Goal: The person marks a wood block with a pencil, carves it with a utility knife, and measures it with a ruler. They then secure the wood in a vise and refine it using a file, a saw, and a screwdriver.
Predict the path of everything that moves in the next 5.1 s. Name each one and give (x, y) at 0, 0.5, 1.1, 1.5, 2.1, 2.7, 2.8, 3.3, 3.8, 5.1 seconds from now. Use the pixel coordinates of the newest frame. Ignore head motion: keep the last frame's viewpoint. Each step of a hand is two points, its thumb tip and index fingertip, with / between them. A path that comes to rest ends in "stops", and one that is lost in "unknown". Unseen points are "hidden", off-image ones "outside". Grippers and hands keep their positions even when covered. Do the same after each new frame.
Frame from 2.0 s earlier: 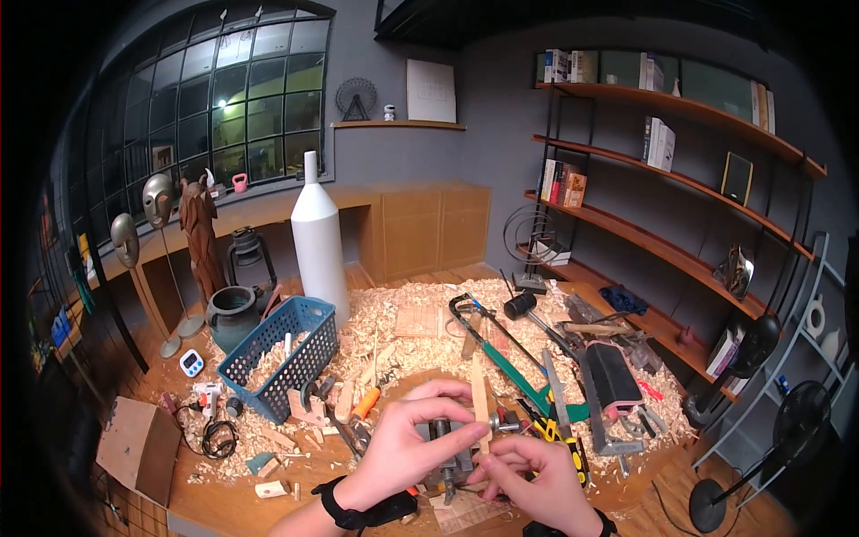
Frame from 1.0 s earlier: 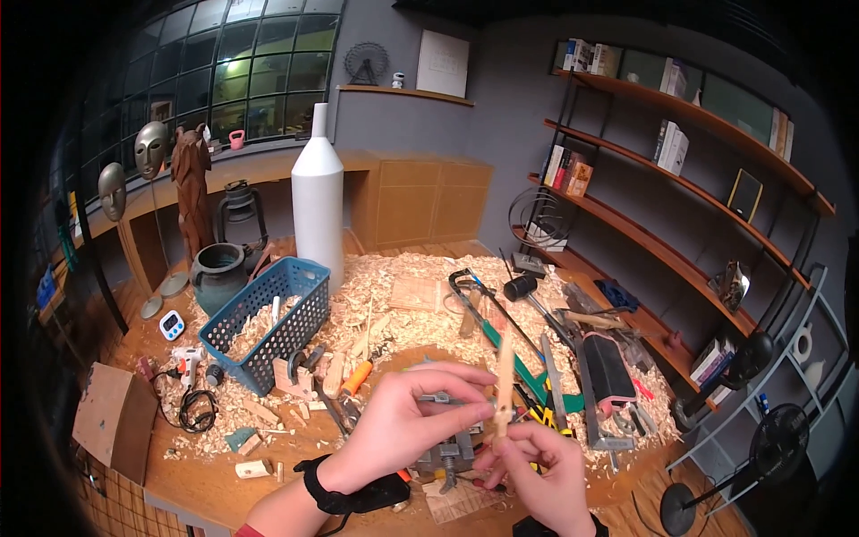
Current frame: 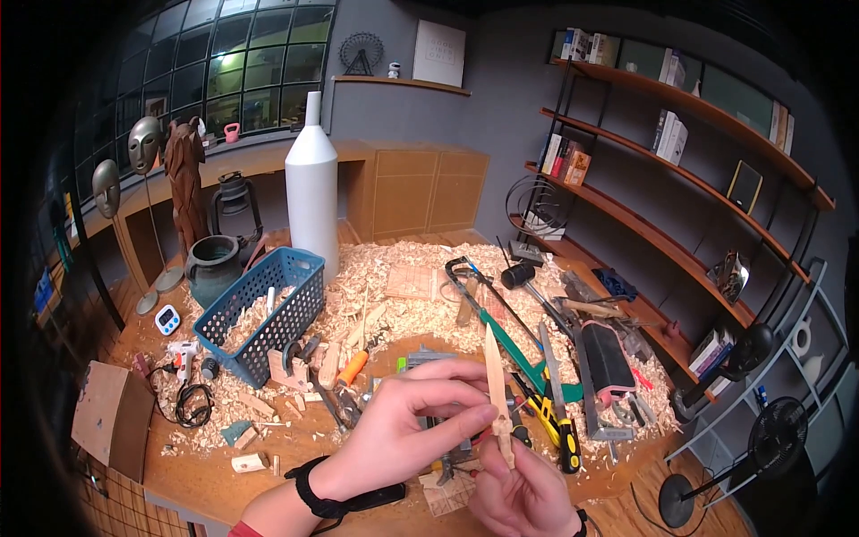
carved wooden knife: (498, 397) (487, 402) (509, 396) (498, 394) (424, 344) (256, 433) (251, 437) (314, 462) (310, 474) (378, 341)
left hand: (482, 419)/(495, 412) (493, 427)/(492, 424) (491, 437)/(507, 425) (499, 445)/(522, 428) (410, 398)/(421, 427) (266, 469)/(281, 472) (263, 476)/(279, 479) (317, 501)/(329, 507) (307, 508)/(318, 518) (357, 368)/(363, 384)
right hand: (515, 435)/(491, 474) (504, 444)/(476, 479) (523, 436)/(484, 469) (523, 437)/(471, 461) (531, 478)/(502, 467) (561, 477)/(564, 444) (550, 481)/(555, 447) outside/(455, 532) (448, 525)/(435, 510) (584, 441)/(590, 427)

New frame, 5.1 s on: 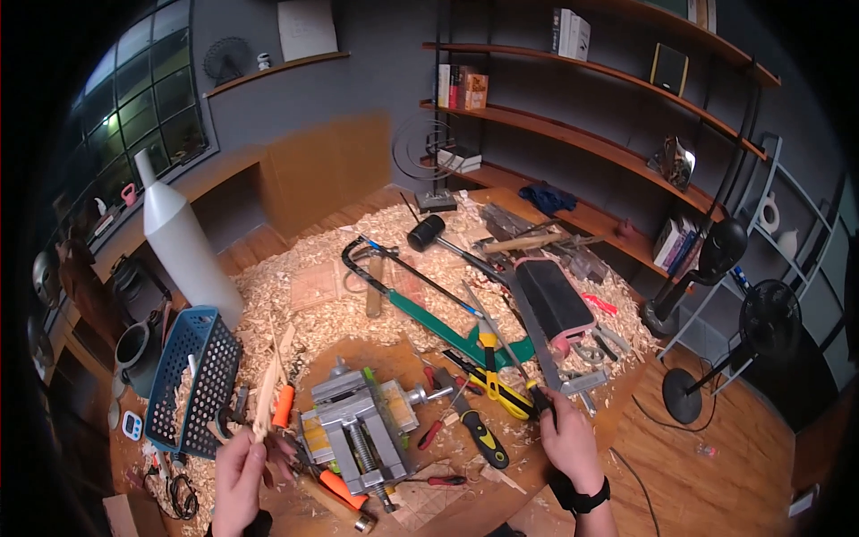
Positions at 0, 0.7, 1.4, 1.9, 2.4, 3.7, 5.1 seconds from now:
carved wooden knife: (267, 399) (304, 370) (296, 383) hidden hidden (319, 388) hidden
left hand: (257, 439)/(274, 445) (296, 401)/(296, 419) (284, 416)/(288, 424) unknown
right hand: (545, 414)/(548, 394) (551, 412)/(555, 391) (538, 500)/(530, 490) unknown

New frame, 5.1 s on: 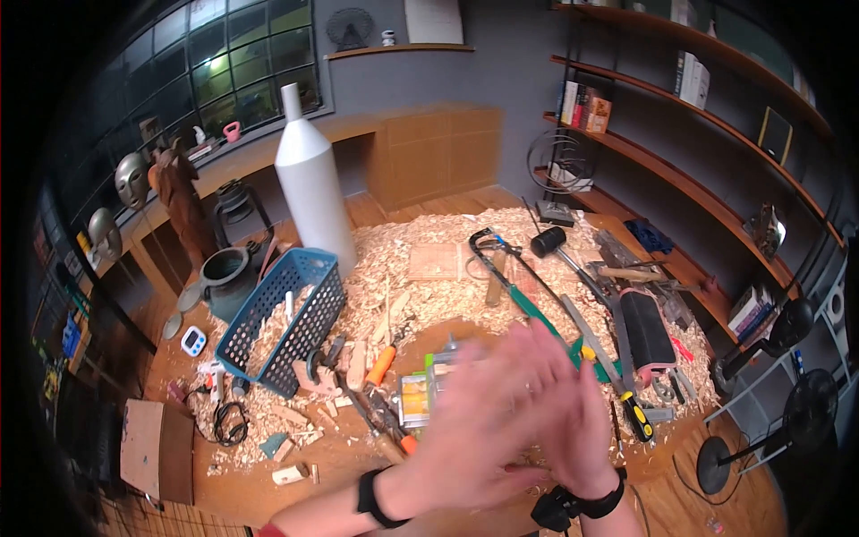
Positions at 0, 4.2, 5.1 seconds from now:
left hand: (522, 453)/(556, 381) outside (451, 382)/(449, 369)
right hand: (582, 361)/(552, 324) (584, 485)/(570, 481) (586, 492)/(575, 481)

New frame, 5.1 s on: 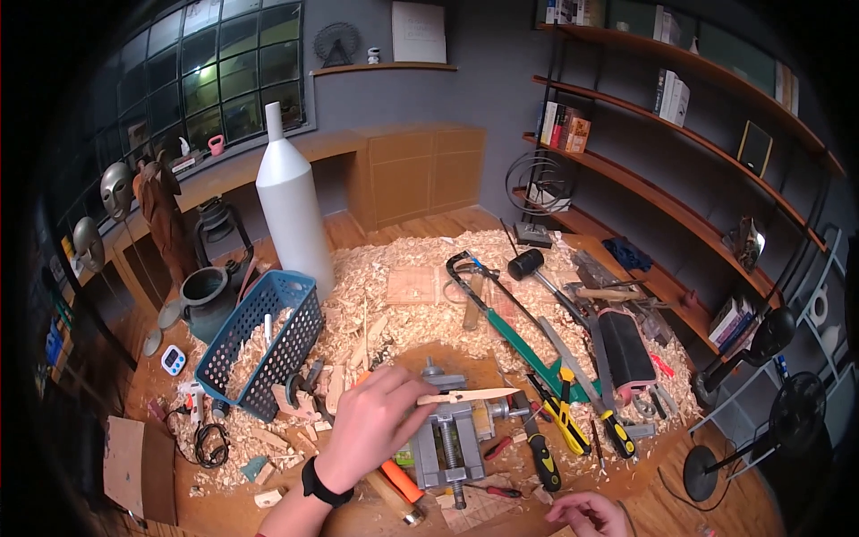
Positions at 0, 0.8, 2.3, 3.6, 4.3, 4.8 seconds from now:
carved wooden knife: (466, 396) (477, 400) (457, 386) (453, 398) (372, 344) (334, 330)
left hand: (429, 408)/(428, 396) (443, 437)/(439, 420) (424, 423)/(460, 445) (445, 443)/(450, 446) (379, 392)/(413, 409) (340, 365)/(377, 384)
right hand: (569, 510)/(558, 501) (488, 389)/(485, 393) (460, 427)/(459, 402) (477, 433)/(476, 419) (557, 383)/(567, 399) (552, 441)/(555, 404)

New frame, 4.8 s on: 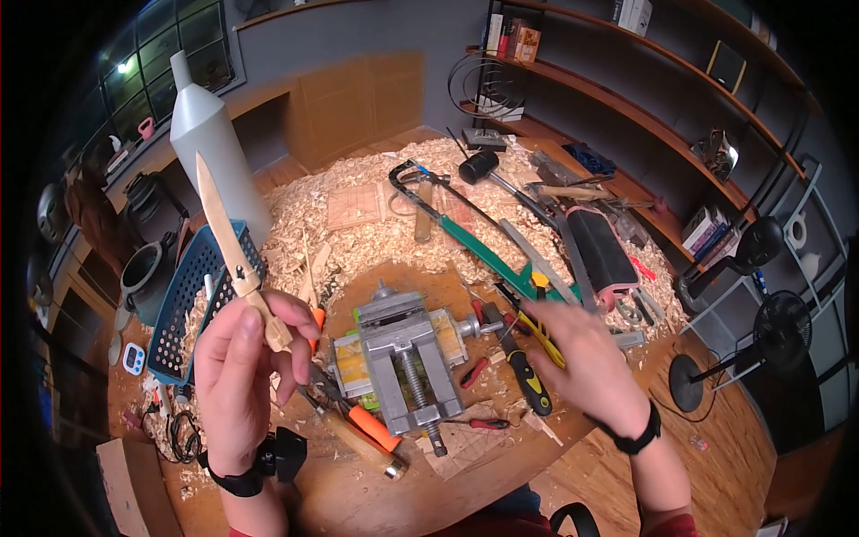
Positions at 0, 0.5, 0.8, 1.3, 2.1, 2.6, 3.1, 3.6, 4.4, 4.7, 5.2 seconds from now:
carved wooden knife: (236, 262) (268, 264) (330, 290) (365, 309) (378, 316) (401, 309) (421, 326) (347, 285) (401, 322) (414, 335) (347, 288)
small file with red and black handle: (472, 422) (486, 419) (563, 399) (490, 421) (480, 424) (478, 419) (454, 395) (538, 404) (459, 421) (455, 414) (450, 423)
left hand: (241, 305)/(296, 320) (274, 313)/(325, 330) (342, 342)/(380, 347) (371, 364)/(407, 359) (381, 375)/(410, 372) (394, 383)/(422, 379) (399, 384)/(421, 381) (344, 347)/(386, 350) (384, 378)/(405, 372) (383, 378)/(403, 374) (339, 353)/(370, 352)
right hand: (535, 360)/(534, 314) (503, 430)/(513, 417) (573, 420)/(582, 409) (522, 450)/(543, 439) (526, 455)/(543, 449) (525, 449)/(536, 438) (507, 433)/(518, 422) (571, 428)/(589, 423) (510, 454)/(521, 448) (510, 451)/(519, 441) (515, 463)/(525, 455)

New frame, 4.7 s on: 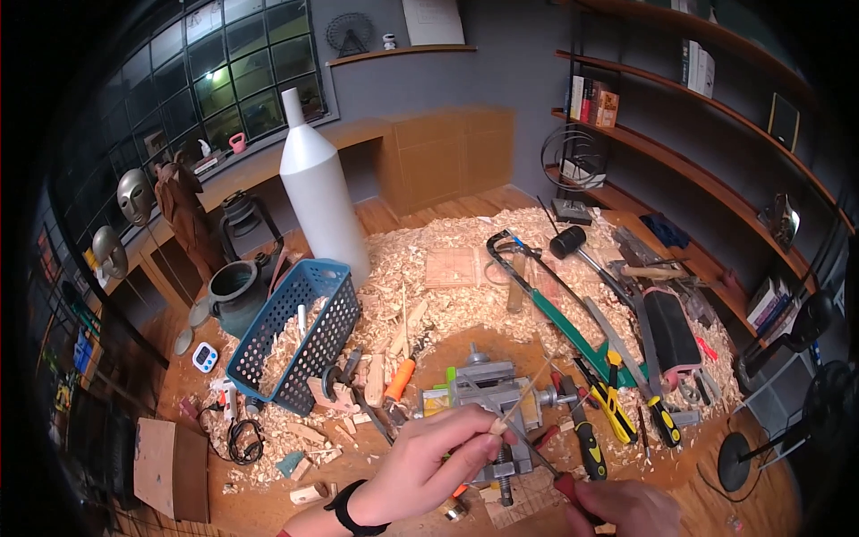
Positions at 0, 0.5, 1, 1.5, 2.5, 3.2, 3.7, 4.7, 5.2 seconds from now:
carved wooden knife: (517, 404) (469, 360) (467, 363) (476, 376) (485, 410) (481, 389) (493, 391) (548, 431) (549, 448)
small file with red and black handle: (549, 469) (544, 474) (572, 479) (562, 487) (557, 503) (556, 484) (617, 420) hidden hidden
left hand: (487, 435)/(502, 433) (455, 411)/(479, 413) (456, 418)/(492, 423) (459, 421)/(494, 429) (465, 442)/(498, 431) (455, 443)/(500, 452) (466, 449)/(506, 459) (516, 469)/(508, 453) (504, 468)/(513, 446)
right hand: (578, 501)/(589, 492) (578, 511)/(591, 503) (602, 515)/(623, 509) (597, 519)/(612, 515) outside (593, 518)/(606, 511) (628, 448)/(636, 436) (542, 468)/(549, 426) (546, 454)/(537, 430)

